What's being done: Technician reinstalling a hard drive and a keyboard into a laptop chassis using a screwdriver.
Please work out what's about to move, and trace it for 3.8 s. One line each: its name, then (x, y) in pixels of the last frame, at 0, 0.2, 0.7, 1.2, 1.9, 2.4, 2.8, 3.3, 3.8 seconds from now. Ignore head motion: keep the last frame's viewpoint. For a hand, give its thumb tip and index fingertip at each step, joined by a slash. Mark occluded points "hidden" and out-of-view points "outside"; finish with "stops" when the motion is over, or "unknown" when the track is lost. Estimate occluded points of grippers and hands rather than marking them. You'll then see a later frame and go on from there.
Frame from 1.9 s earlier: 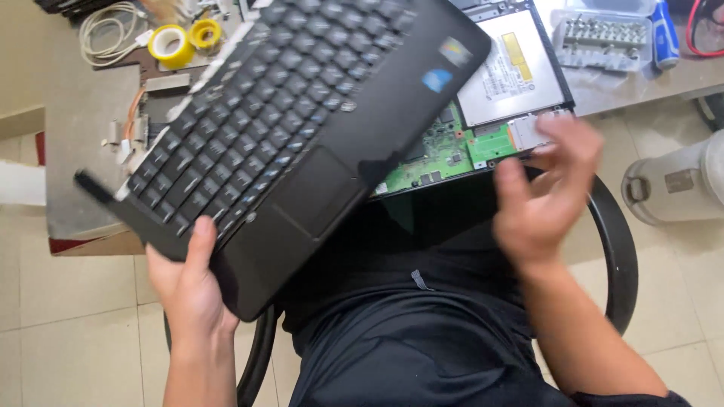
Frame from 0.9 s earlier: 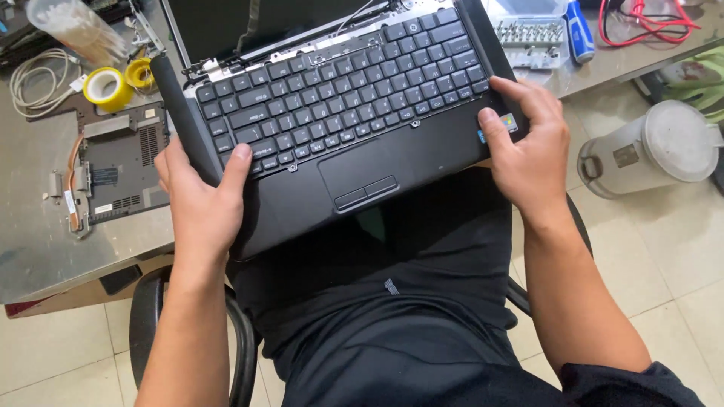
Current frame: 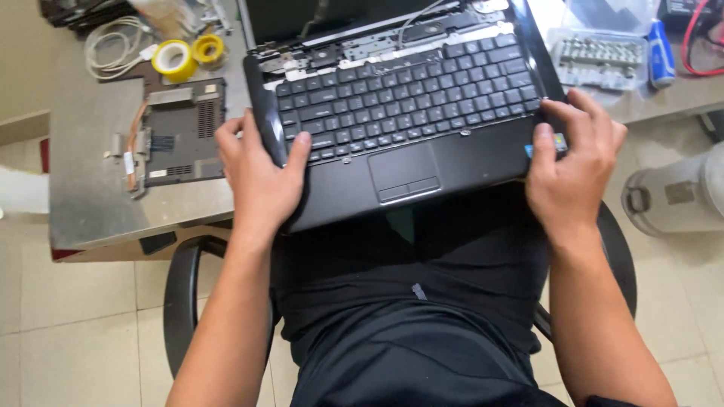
black laptop keyboard: (407, 99) (409, 95) (412, 102) (410, 105) (401, 120) (400, 95) (401, 98) (400, 99) (397, 102)
left hand: (304, 138)/(261, 111) (304, 140)/(243, 107) (343, 232)/(266, 148) (341, 229)/(266, 150) (331, 197)/(265, 127) (325, 153)/(294, 67) (331, 159)/(298, 65) (315, 121)/(271, 54) (326, 156)/(294, 74)
right hand: (547, 127)/(545, 105) (544, 126)/(543, 105) (529, 126)/(541, 95) (524, 132)/(533, 96) (458, 144)/(439, 42) (471, 127)/(438, 25) (470, 123)/(447, 15) (473, 127)/(465, 11) (472, 128)/(448, 19)

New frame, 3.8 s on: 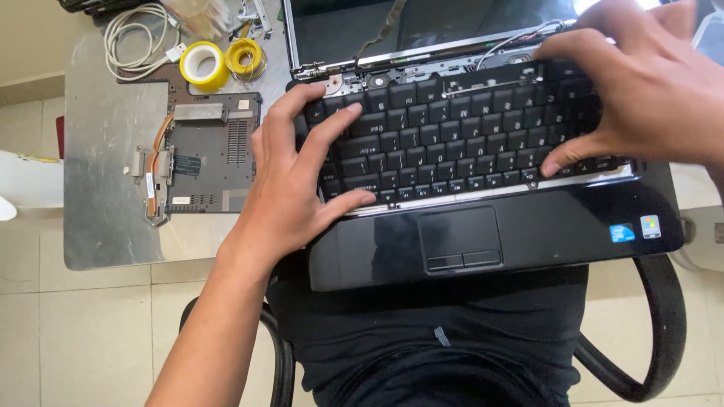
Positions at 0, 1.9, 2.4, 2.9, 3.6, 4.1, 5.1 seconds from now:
black laptop keyboard: (464, 136) outside outside outside outside outside outside
black laptop palm rest with touchpad: (475, 206) (475, 206) (475, 206) (475, 206) (475, 206) (486, 191) (577, 51)
left hand: (376, 199)/(355, 110) (414, 289)/(403, 199) (414, 293)/(401, 202) (414, 289)/(397, 199) (436, 290)/(413, 198) (481, 281)/(480, 189) (437, 228)/(471, 95)
right hand: (551, 177)/(547, 43) outside outside outside outside/(721, 190) outside outside

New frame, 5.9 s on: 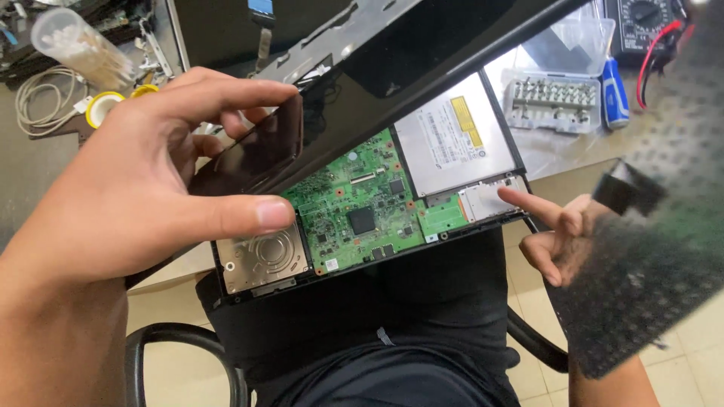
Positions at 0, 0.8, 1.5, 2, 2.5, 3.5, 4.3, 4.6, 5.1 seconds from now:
black laptop keyboard: (667, 215) (655, 215) (629, 243) (607, 272) (669, 233) (693, 191) (675, 78) (607, 34) (477, 79)
black laptop palm rest with touchpad: (345, 79) (353, 79) (361, 85) (370, 92) (390, 89) (375, 187) (362, 137) stops
left hand: (284, 215)/(293, 106) (285, 219)/(296, 108) (296, 223)/(302, 113) (311, 231)/(308, 125) (317, 229)/(319, 122) (384, 269)/(368, 186) (374, 263)/(344, 172) (353, 245)/(317, 163) (309, 185)/(297, 134)
right hand: (585, 222)/(549, 223) (617, 210)/(594, 221) (622, 199)/(592, 216) (572, 226)/(515, 192) (644, 222)/(642, 210) (607, 210)/(547, 191) (668, 154)/(611, 180) (647, 102)/(652, 88) (549, 105)/(578, 96)

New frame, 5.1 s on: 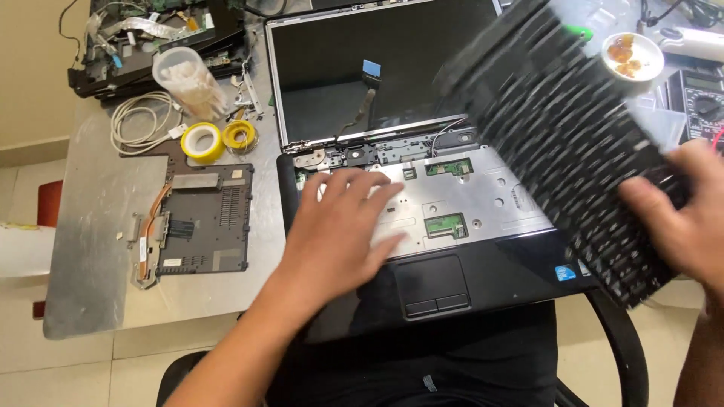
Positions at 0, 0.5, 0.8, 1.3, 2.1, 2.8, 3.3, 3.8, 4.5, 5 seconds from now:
black laptop keyboard: (560, 153) (472, 258) (458, 246) stops
left hand: (401, 238)/(396, 189) (392, 200)/(401, 170) (408, 203)/(410, 172) (429, 153)/(427, 133) (432, 136)/(443, 123) (433, 134)/(433, 121) (400, 174)/(398, 158) (290, 211)/(287, 192) (408, 153)/(412, 149) (409, 144)/(421, 141)
right hand: (627, 184)/(656, 178) (497, 243)/(514, 208) (475, 186)/(478, 158) (457, 124)/(463, 123) (483, 114)/(485, 114) (468, 122)/(469, 119) (477, 113)/(467, 114) (465, 128)/(454, 106) (442, 142)/(450, 136) (453, 138)/(444, 141)

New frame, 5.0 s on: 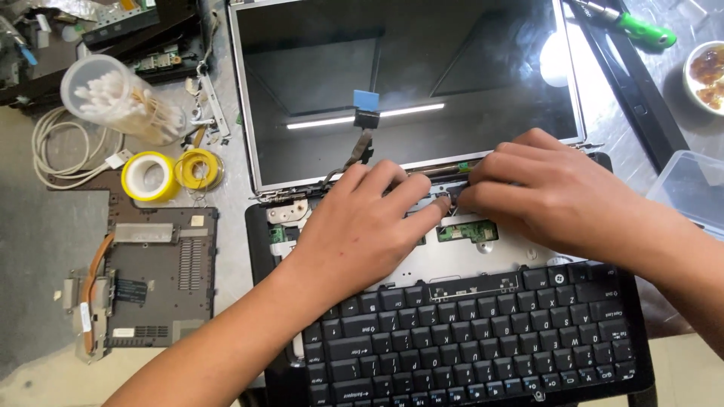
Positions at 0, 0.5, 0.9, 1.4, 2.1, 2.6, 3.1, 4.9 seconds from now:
black laptop keyboard: (469, 339) (469, 339) (469, 339) (465, 333) (442, 332) (445, 312) (434, 315) (536, 224)
left hand: (417, 206)/(434, 204) (421, 236)/(435, 204) (297, 311)/(273, 234) (307, 371)/(269, 239) (307, 400)/(260, 285) (309, 357)/(297, 315) (311, 339)/(259, 269) (387, 406)/(366, 293)
right hand: (476, 199)/(464, 199) (464, 191)/(474, 170) (459, 359)/(429, 258) outside/(409, 289) (461, 351)/(426, 235) (430, 305)/(427, 218) (413, 317)/(399, 237) outside

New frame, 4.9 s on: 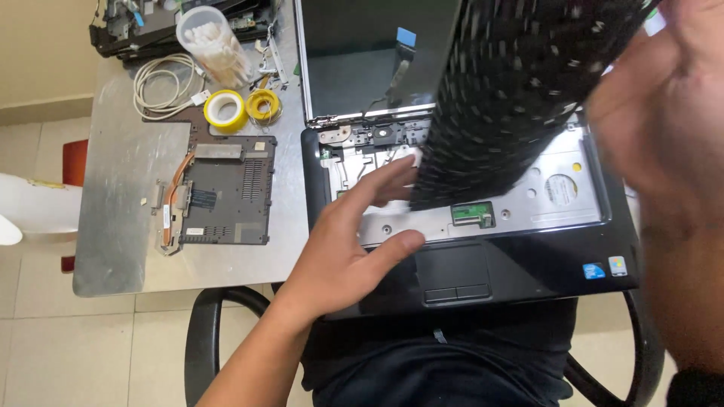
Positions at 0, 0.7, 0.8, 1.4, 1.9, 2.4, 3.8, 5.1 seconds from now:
black laptop keyboard: (526, 79) (474, 149) (469, 162) (463, 174) (470, 180) (470, 182) (524, 110) (452, 136)
left hand: (417, 231)/(400, 163) (353, 157)/(364, 131) (355, 160)/(366, 134) (379, 203)/(357, 129) (370, 188)/(363, 137) (383, 222)/(359, 139) (357, 151)/(378, 124) (347, 178)/(383, 133)
right hand: outside (586, 155)/(632, 70) (582, 169)/(616, 76) (588, 177)/(613, 106) (596, 177)/(626, 114) (596, 178)/(620, 118) outside/(676, 41) (474, 214)/(472, 194)

